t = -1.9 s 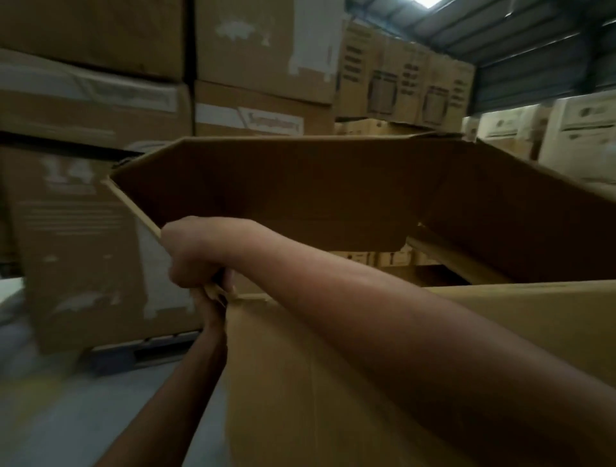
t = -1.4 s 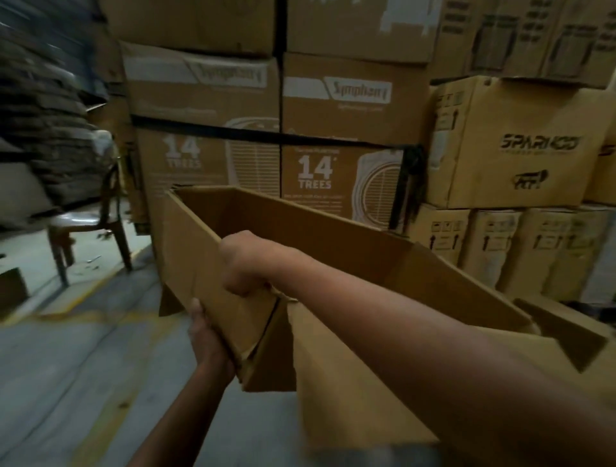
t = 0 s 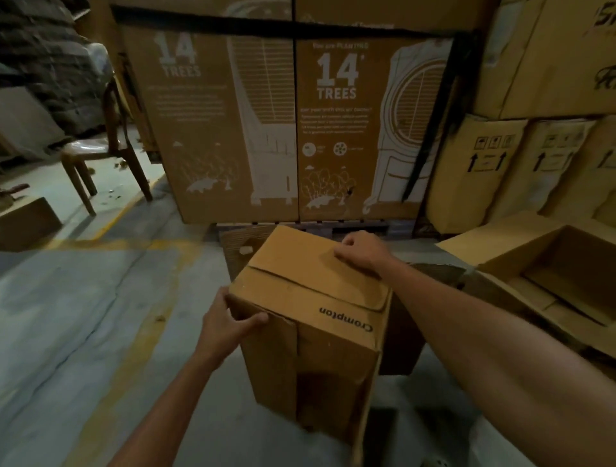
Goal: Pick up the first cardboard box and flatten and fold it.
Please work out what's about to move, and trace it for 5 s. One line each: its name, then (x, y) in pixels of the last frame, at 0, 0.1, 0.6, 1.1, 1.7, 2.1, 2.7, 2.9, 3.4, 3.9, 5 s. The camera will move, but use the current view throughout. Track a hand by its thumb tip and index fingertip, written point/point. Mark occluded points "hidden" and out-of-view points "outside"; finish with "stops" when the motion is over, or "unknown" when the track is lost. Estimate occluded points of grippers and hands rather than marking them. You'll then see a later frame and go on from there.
brown Crompton cardboard box: (313, 323) (317, 324) (342, 293) (337, 294) (322, 342) (325, 341) (323, 352) (314, 352) (308, 360) (309, 353) (319, 376)
left hand: (273, 316)/(247, 297) (279, 329)/(252, 308) (321, 311)/(292, 285) (293, 322)/(281, 302) (259, 290)/(253, 272) (282, 361)/(270, 347) (251, 378)/(249, 370) (245, 374)/(242, 367) (244, 378)/(249, 361) (233, 380)/(231, 373) (278, 404)/(271, 404)
right hand: (333, 250)/(342, 261) (329, 259)/(334, 258) (378, 330)/(389, 299) (337, 337)/(381, 297) (374, 357)/(383, 337) (374, 330)/(384, 330) (383, 355)/(383, 338) (374, 358)/(363, 336) (362, 406)/(363, 387) (331, 378)/(342, 387) (354, 465)/(354, 463)

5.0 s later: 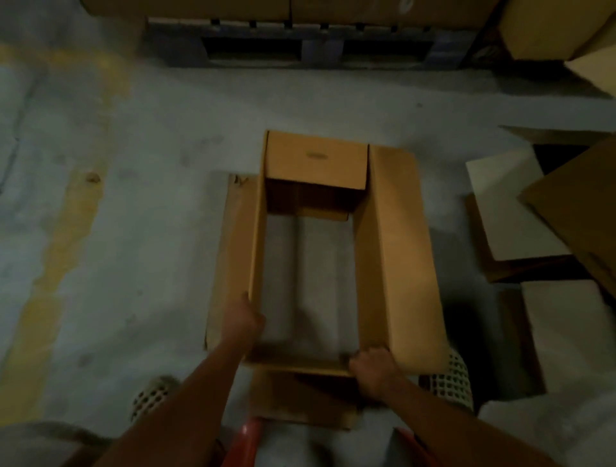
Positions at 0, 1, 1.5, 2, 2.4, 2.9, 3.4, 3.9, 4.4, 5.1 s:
brown Crompton cardboard box: (318, 270) (316, 259) (319, 258) (319, 267) (319, 281) (404, 270) (479, 184) (401, 135) outside (58, 167)
left hand: (260, 307)/(251, 301) (270, 314)/(255, 299) (275, 313)/(258, 298) (267, 313)/(250, 301) (408, 345)/(348, 280) (382, 314)/(431, 310) unknown
right hand: (357, 373)/(356, 366) (324, 156)/(330, 115) unknown

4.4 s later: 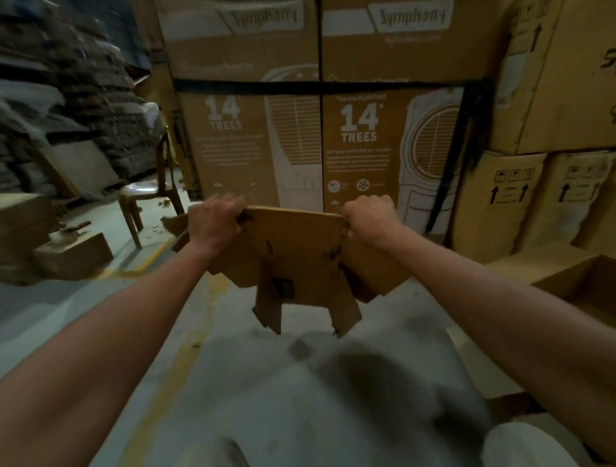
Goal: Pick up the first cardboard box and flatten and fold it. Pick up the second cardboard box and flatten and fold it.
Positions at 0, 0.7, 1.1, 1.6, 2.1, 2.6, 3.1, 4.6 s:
brown Crompton cardboard box: (300, 260) (229, 323) (226, 354) (230, 357) (230, 368) (239, 357) stops
left hand: (239, 217)/(239, 215) (159, 369)/(168, 344) (163, 404)/(169, 393) (152, 416)/(158, 403) (195, 462)/(196, 440) (238, 395)/(242, 375) (322, 316)/(337, 295) outside
right hand: (345, 224)/(349, 224) (246, 332)/(252, 332) (268, 398)/(266, 392) (254, 420)/(250, 407) (256, 452)/(245, 427) (250, 408)/(239, 382) (321, 338)/(326, 294) unknown

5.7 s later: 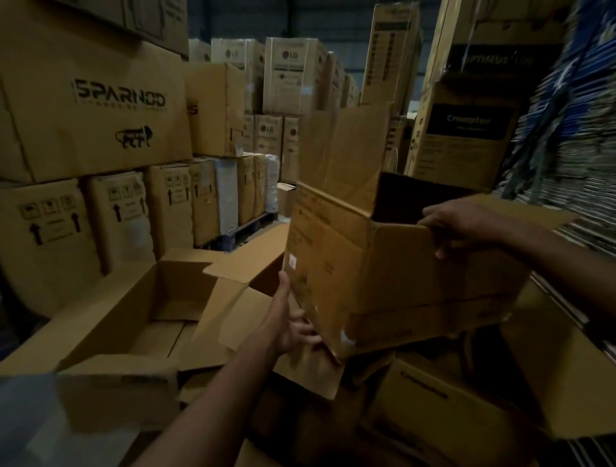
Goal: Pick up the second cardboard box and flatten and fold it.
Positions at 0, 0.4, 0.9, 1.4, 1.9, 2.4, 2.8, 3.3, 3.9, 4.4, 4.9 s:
taped cardboard box with white labels: (399, 260) (405, 285) (398, 265) (237, 202) outside outside outside outside outside outside outside
left hand: (287, 271)/(296, 291) (335, 308)/(339, 329) (301, 283)/(331, 298) (175, 263)/(225, 269) outside unknown
right hand: (433, 249)/(415, 233) (359, 268)/(362, 221) (381, 242)/(392, 222) (194, 175)/(196, 132) outside outside outside outside outside outside outside

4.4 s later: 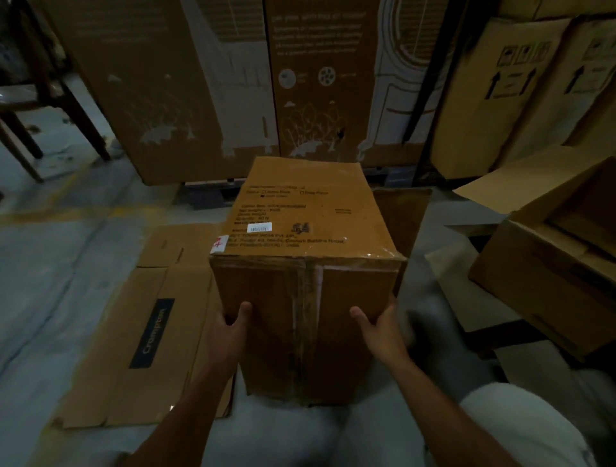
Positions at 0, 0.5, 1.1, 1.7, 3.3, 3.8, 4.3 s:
taped cardboard box with white labels: (308, 270) (323, 288) (312, 278) (313, 280) hidden hidden (318, 328)
left hand: (249, 299)/(239, 301) (259, 238)/(249, 248) (294, 358)/(272, 314) (301, 380)/(262, 322) unknown
right hand: (349, 303)/(382, 286) (359, 282)/(405, 240) (345, 391)/(364, 327) (353, 377)/(377, 336) unknown

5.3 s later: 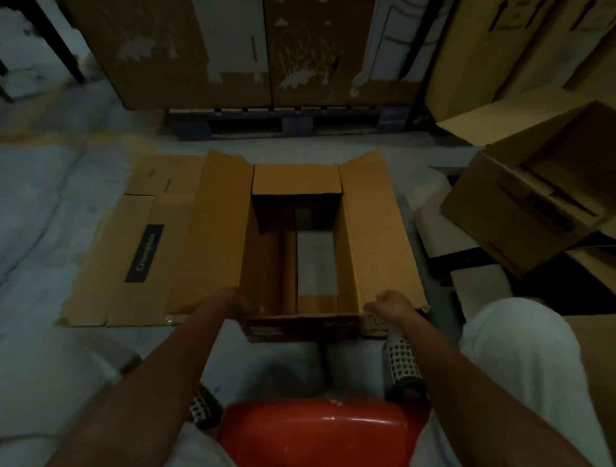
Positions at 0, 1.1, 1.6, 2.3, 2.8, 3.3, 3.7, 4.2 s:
taped cardboard box with white labels: (300, 250) (294, 265) (297, 269) (297, 255) (297, 236) (297, 238) (295, 247) (293, 238)
left hand: (259, 312)/(237, 306) (273, 321)/(248, 293) (246, 270)/(240, 268) (244, 271)/(243, 271) (249, 273)/(244, 268) (247, 273)/(244, 269) (248, 272)/(237, 269) (179, 278)/(177, 275)
right hand: (361, 304)/(376, 302) (345, 310)/(362, 301) unknown

